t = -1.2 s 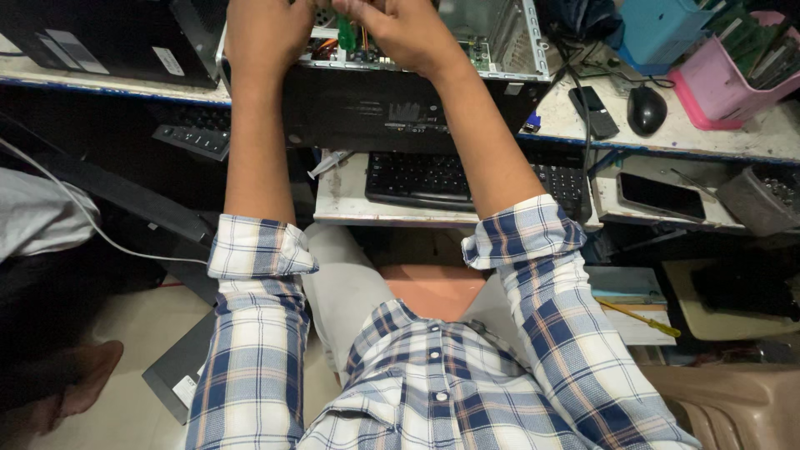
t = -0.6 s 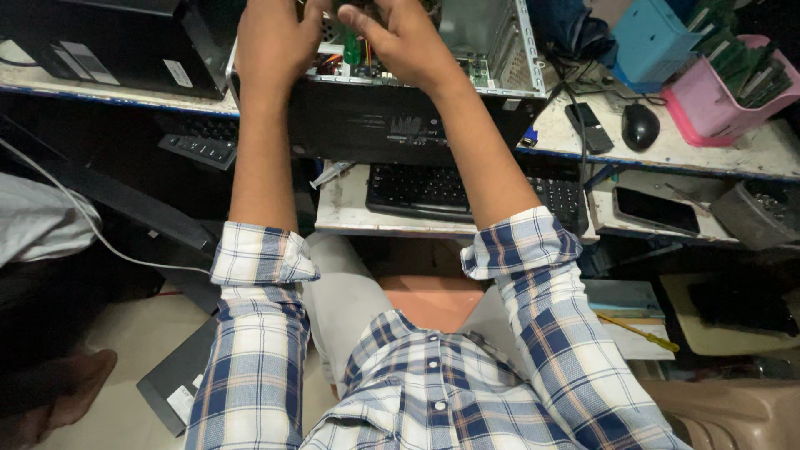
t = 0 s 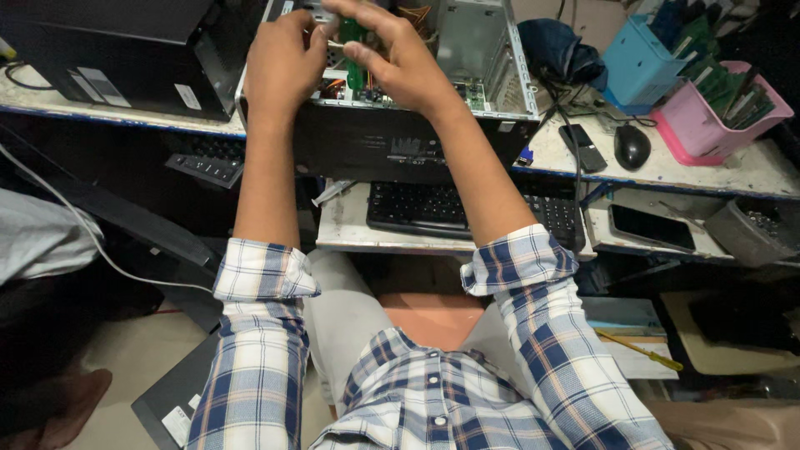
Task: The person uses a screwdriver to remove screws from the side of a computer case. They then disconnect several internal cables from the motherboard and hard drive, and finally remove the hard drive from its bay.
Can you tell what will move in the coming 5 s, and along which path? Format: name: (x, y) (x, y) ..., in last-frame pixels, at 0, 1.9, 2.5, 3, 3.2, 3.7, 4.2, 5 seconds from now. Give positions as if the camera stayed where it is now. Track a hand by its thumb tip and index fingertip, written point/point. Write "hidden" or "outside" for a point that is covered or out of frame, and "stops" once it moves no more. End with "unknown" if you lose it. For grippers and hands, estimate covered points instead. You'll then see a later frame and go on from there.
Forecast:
green-handled screwdriver: (355, 69) (369, 86) (487, 41) (484, 96) (461, 119) (468, 116) (468, 87) outside
left hand: (323, 30)/(314, 30) (324, 34)/(307, 41) (322, 48)/(321, 47) (332, 86)/(330, 90) (331, 127)/(332, 136) (327, 112)/(326, 118) (321, 84)/(324, 85) (368, 79)/(359, 74)
right hand: (345, 48)/(332, 9) (362, 60)/(370, 45) (503, 16)/(508, 17) (495, 97)/(499, 84) (484, 109)/(489, 95) (487, 111)/(495, 95) (497, 70)/(510, 37) outside

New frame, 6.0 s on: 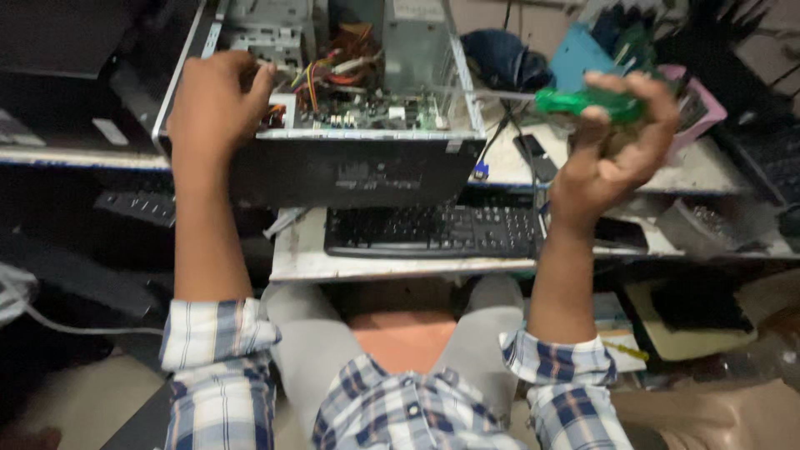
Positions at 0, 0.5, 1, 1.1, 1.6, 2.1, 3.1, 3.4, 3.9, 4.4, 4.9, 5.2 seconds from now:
green-handled screwdriver: (552, 101) (427, 56) (485, 26) (482, 20) (456, 10) (455, 10) (454, 14) (454, 11) (448, 18) (451, 20) (465, 22) (482, 70)
left hand: (275, 64)/(259, 66) (247, 42)/(226, 54) (256, 35)/(230, 37) (248, 36)/(230, 45) (280, 22)/(242, 21) (312, 38)/(277, 35) (315, 42)/(282, 38) (313, 49)/(278, 44) (314, 48)/(278, 41) (313, 47)/(281, 41) (318, 43)/(286, 36) (272, 45)/(262, 54)
right hand: (585, 115)/(622, 91) (439, 53)/(440, 7) outside outside outside outside outside outside (438, 1)/outside outside (476, 24)/outside (532, 77)/(542, 66)

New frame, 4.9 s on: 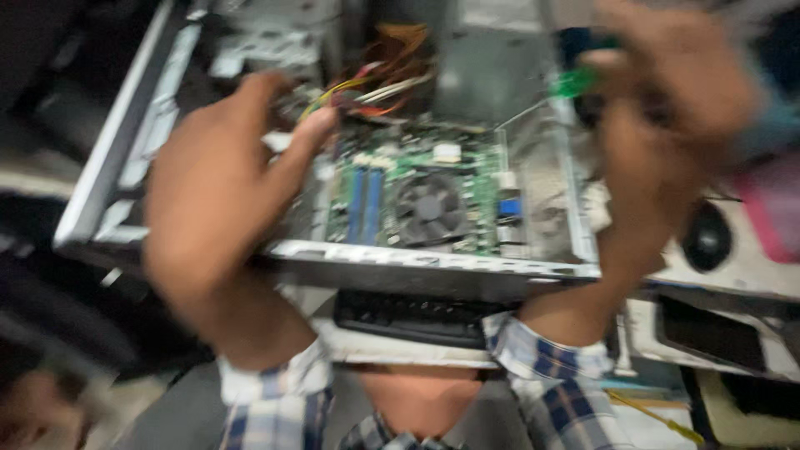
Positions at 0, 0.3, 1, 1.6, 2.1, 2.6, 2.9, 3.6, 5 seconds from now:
green-handled screwdriver: (569, 85) (575, 146) (393, 340) (389, 259) (361, 291) (352, 308) (353, 311) (347, 303) (290, 295)
left hand: (330, 115)/(285, 88) (245, 148)/(234, 147) (297, 301)/(253, 279) (322, 297)/(274, 285) (287, 302)/(290, 309) (296, 307)/(293, 307) (296, 306)/(294, 305) (300, 311)/(294, 308) (298, 332)/(289, 332)
right hand: (587, 91)/(599, 50) (658, 180)/(679, 164) (462, 343)/(488, 288) (422, 268)/(435, 251) (392, 321)/(399, 312) (366, 359)/(369, 343) (363, 365)/(370, 345) (355, 363)/(355, 339) (253, 371)/(276, 324)

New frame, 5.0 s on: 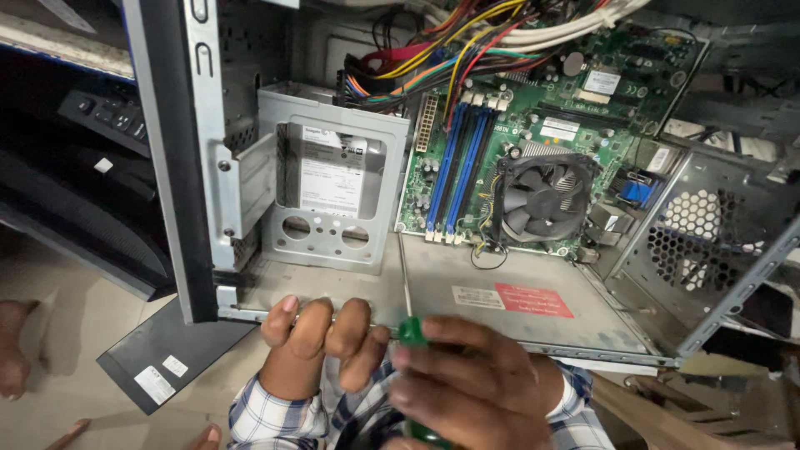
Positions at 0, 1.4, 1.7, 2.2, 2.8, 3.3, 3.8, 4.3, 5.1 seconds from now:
green-handled screwdriver: (411, 331) (423, 359) (420, 418) (396, 392) (417, 428) outside outside (476, 445) (517, 390)
left hand: (377, 323)/(372, 328) (376, 318)/(367, 330) (379, 311)/(374, 325) (375, 325)/(372, 332) (415, 329)/(383, 345) (479, 401)/(387, 379) (481, 394)/(389, 383) (479, 391)/(389, 386) (482, 358)/(399, 345)
right hand: (376, 437)/(410, 391) (394, 418)/(423, 403) (373, 431)/(391, 440) (312, 417)/(322, 443) (444, 408)/(432, 439) outside outside (440, 426)/(478, 447) (457, 374)/(577, 418)

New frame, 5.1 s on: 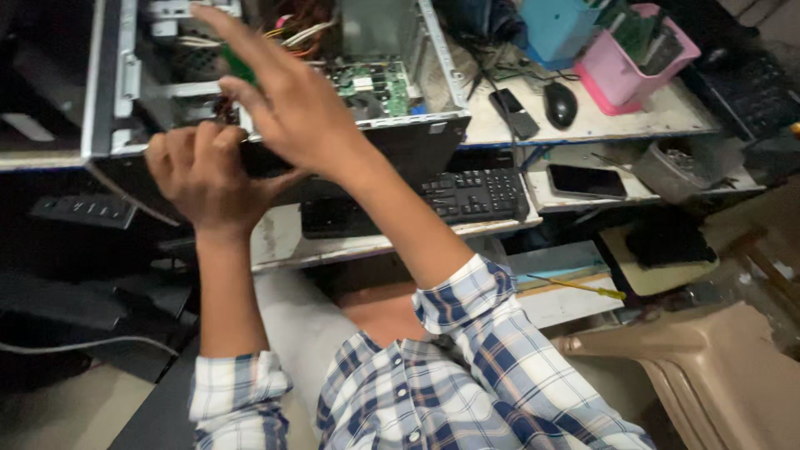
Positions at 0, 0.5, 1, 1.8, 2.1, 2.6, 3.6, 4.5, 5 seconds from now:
green-handled screwdriver: (238, 69) (246, 110) (237, 76) (530, 20) (532, 25) (541, 31) (561, 18) (509, 28) (592, 20)
left hand: (306, 161)/(235, 141) (311, 168)/(234, 137) (300, 152)/(233, 136) (281, 151)/(231, 152) (267, 147)/(230, 151) (272, 141)/(234, 145) (273, 144)/(235, 148) (267, 152)/(231, 155) (270, 137)/(235, 141)
right hand: (224, 87)/(210, 19) (233, 110)/(200, 60) (215, 93)/(197, 33) (547, 8)/outside (552, 14)/outside (569, 24)/(593, 10) (598, 19)/(628, 1) (529, 19)/outside (648, 24)/(699, 2)

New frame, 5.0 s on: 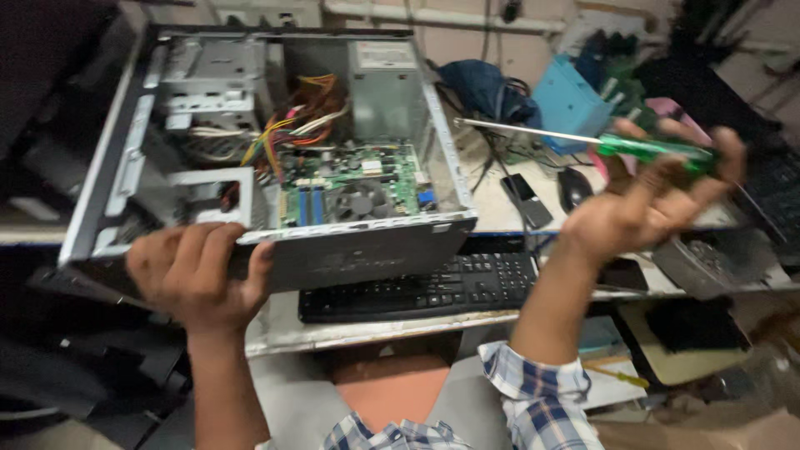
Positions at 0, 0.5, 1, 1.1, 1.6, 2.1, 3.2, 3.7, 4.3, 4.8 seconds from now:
green-handled screwdriver: (606, 144) (538, 214) (494, 216) (500, 223) (532, 261) (478, 262) (467, 269) (471, 292) (552, 139) (355, 24)
left hand: (270, 239)/(236, 237) (331, 254)/(296, 232) (323, 233)/(313, 223) (324, 234)/(316, 223) (322, 235)/(316, 226) (328, 236)/(310, 231) (339, 245)/(315, 235) (331, 248)/(311, 239) (350, 244)/(311, 229) (341, 236)/(315, 231)
right hand: (666, 157)/(721, 142) (607, 221)/(648, 193) (559, 223)/(589, 198) (566, 225)/(593, 202) (590, 272)/(587, 239) (587, 255)/(568, 215) (519, 280)/(554, 212) (492, 314)/(501, 262) (566, 157)/(643, 132) (362, 13)/outside

